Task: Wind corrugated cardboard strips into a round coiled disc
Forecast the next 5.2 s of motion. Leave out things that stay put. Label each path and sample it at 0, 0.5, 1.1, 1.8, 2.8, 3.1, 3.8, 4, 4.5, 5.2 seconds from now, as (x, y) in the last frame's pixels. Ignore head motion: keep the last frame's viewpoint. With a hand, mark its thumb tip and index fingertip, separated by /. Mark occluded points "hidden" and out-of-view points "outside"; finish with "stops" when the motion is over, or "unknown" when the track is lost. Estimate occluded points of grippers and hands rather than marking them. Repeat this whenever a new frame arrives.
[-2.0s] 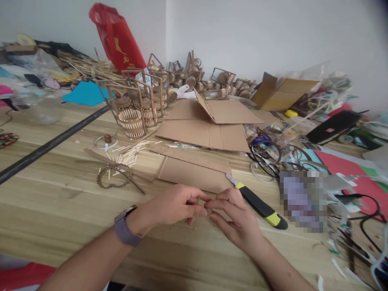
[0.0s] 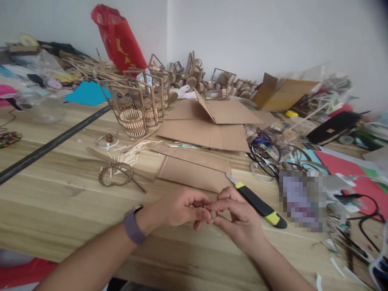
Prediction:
small coiled cardboard disc: (212, 214) (210, 210) (206, 207) (212, 212) (210, 207) (212, 210) (209, 197) (210, 198) (213, 196) (211, 199)
left hand: (219, 216)/(213, 221) (221, 217)/(208, 218) (219, 212)/(207, 215) (218, 214)/(209, 221) (217, 209)/(206, 220) (216, 213)/(209, 221) (214, 197)/(215, 194) (215, 200)/(216, 194) (215, 197)/(214, 193) (209, 199)/(211, 200)
right hand: (207, 215)/(207, 213) (206, 212)/(206, 212) (206, 210)/(203, 206) (206, 214)/(206, 211) (205, 214)/(204, 208) (207, 220)/(207, 218) (202, 209)/(205, 188) (210, 202)/(207, 190) (210, 200)/(210, 196) (209, 202)/(203, 195)

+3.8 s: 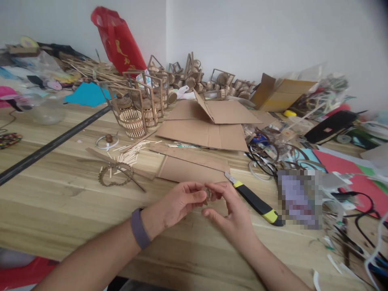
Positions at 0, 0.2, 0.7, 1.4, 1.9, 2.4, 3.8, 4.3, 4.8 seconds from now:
small coiled cardboard disc: (207, 195) (209, 196) (211, 195) (209, 198) (208, 195) (205, 192) (211, 197) (211, 205) (210, 211)
thin white tape roll: (260, 170) (260, 170) (260, 170) (260, 170) (260, 170) (260, 170) (234, 165) (211, 177) (207, 185)
left hand: (212, 195)/(214, 193) (213, 198)/(214, 193) (213, 195)/(213, 192) (208, 198)/(210, 198) (208, 195)/(206, 199) (203, 195)/(210, 186) (215, 203)/(215, 199) (215, 211)/(219, 206) (215, 215)/(215, 211)
right hand: (201, 207)/(204, 187) (208, 200)/(205, 188) (209, 198)/(209, 194) (207, 200)/(202, 193) (207, 197)/(209, 194) (210, 195)/(208, 197) (235, 179)/(232, 177) (228, 190)/(222, 186) (222, 194)/(216, 187)

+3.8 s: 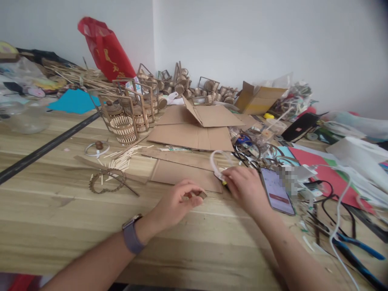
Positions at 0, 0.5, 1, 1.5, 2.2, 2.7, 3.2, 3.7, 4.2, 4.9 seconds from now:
small coiled cardboard disc: (201, 195) (201, 201) (201, 208) (201, 209) (199, 206) (198, 205) (196, 198) (200, 195) (204, 199) (204, 198)
thin white tape roll: (221, 164) (199, 174) (198, 183) (193, 184) (194, 185) (191, 186) (190, 180) (197, 178) (201, 181) (195, 185)
short piece of white tape: hidden hidden hidden hidden hidden (211, 187) (226, 180) (216, 190) (213, 195) (214, 196)
left hand: (205, 199)/(206, 196) (204, 205)/(208, 201) (206, 211)/(207, 208) (201, 211)/(202, 206) (197, 210)/(198, 207) (195, 206)/(195, 205) (195, 202)/(197, 200) (203, 197)/(205, 190) (210, 202)/(210, 195) (212, 204)/(205, 196)
right hand: (223, 177)/(220, 176) (217, 187)/(211, 184) (212, 191)/(206, 185) (209, 193)/(205, 189) (223, 180)/(220, 178) (211, 190)/(205, 191) (224, 178)/(224, 181) (220, 191)/(217, 188) (217, 195)/(215, 193) (216, 198)/(215, 196)

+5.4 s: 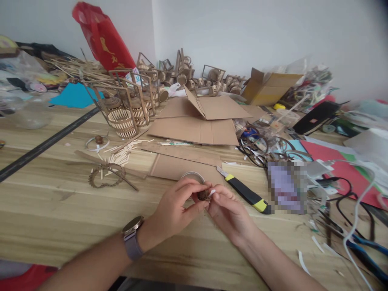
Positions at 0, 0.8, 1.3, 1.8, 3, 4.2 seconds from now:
small coiled cardboard disc: (204, 195) (205, 197) (203, 198) (200, 195) (201, 203) (202, 202)
left hand: (208, 201)/(210, 190) (205, 206)/(205, 208) (202, 204)/(205, 208) (199, 200)/(202, 202) (207, 205)/(188, 201) (206, 204)/(192, 199)
right hand: (215, 195)/(214, 192) (211, 195)/(209, 192) (206, 195)/(205, 182) (204, 197)/(203, 193) (200, 207)/(196, 197) (209, 196)/(210, 204)

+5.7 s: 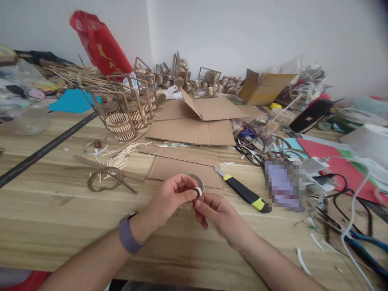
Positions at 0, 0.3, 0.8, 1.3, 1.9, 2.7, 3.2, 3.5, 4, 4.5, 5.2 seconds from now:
small coiled cardboard disc: (197, 193) (195, 193) (196, 195) (198, 199) (198, 195) (197, 197) (197, 196) (197, 195) (199, 196) (202, 210) (194, 195)
short piece of white tape: (199, 192) (196, 191) (198, 194) (199, 194) (200, 195) hidden hidden hidden hidden (211, 196) (216, 184)
left hand: (202, 192)/(196, 187) (200, 191)/(195, 186) (200, 191)/(186, 188) (202, 196)/(186, 195) (200, 193)/(184, 193) (202, 193)/(181, 195) (202, 193)/(180, 195) (201, 191)/(180, 193) (201, 194)/(181, 195) (209, 211)/(186, 201) (199, 194)/(178, 192)
right hand: (193, 200)/(198, 214) (193, 204)/(203, 216) (196, 204)/(205, 217) (204, 199)/(202, 204) (209, 198)/(202, 196) (204, 196)/(202, 202) (205, 195)/(202, 202) (204, 196)/(201, 200) (206, 197)/(205, 203) (213, 194)/(210, 199) (227, 181)/(224, 181)

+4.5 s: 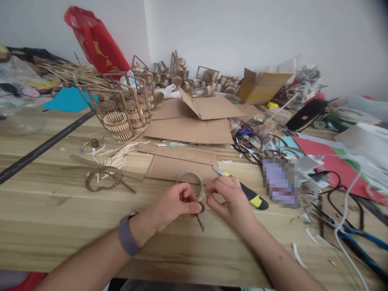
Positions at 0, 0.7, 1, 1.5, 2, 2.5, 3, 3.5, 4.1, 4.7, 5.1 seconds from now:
small coiled cardboard disc: (200, 208) (193, 193) (190, 189) (186, 183) (191, 190) (197, 198) (197, 202) (196, 207) (203, 197) hidden hidden
short piece of white tape: (209, 194) (214, 182) (212, 181) (212, 181) (212, 181) (212, 181) (212, 181) (212, 181) (212, 181) hidden hidden
curled corrugated cardboard strip: (103, 179) (103, 179) (103, 179) (103, 179) (103, 179) (103, 179) (103, 179) (103, 179) (103, 179) (103, 179) (125, 177)
long flat cardboard strip: (107, 169) (107, 169) (107, 169) (107, 169) (107, 169) (107, 169) (107, 169) (107, 169) (107, 169) (105, 171) (119, 171)
left hand: (208, 209)/(184, 200) (198, 192)/(177, 190) (196, 187)/(175, 187) (192, 182)/(171, 184) (197, 188)/(175, 188) (200, 197)/(176, 192) (196, 202)/(175, 197) (191, 205)/(176, 205) (206, 203)/(205, 193) (138, 189)/(140, 190) (150, 196)/(157, 199)
right hand: (211, 192)/(208, 197) (225, 179)/(221, 179) (219, 185)/(215, 183) (210, 203)/(206, 206) (206, 201)/(200, 204) (209, 200)/(203, 201) (207, 200)/(202, 204) (195, 205)/(207, 205) (201, 203)/(205, 198) (200, 196)/(196, 191) (198, 197)/(194, 195)

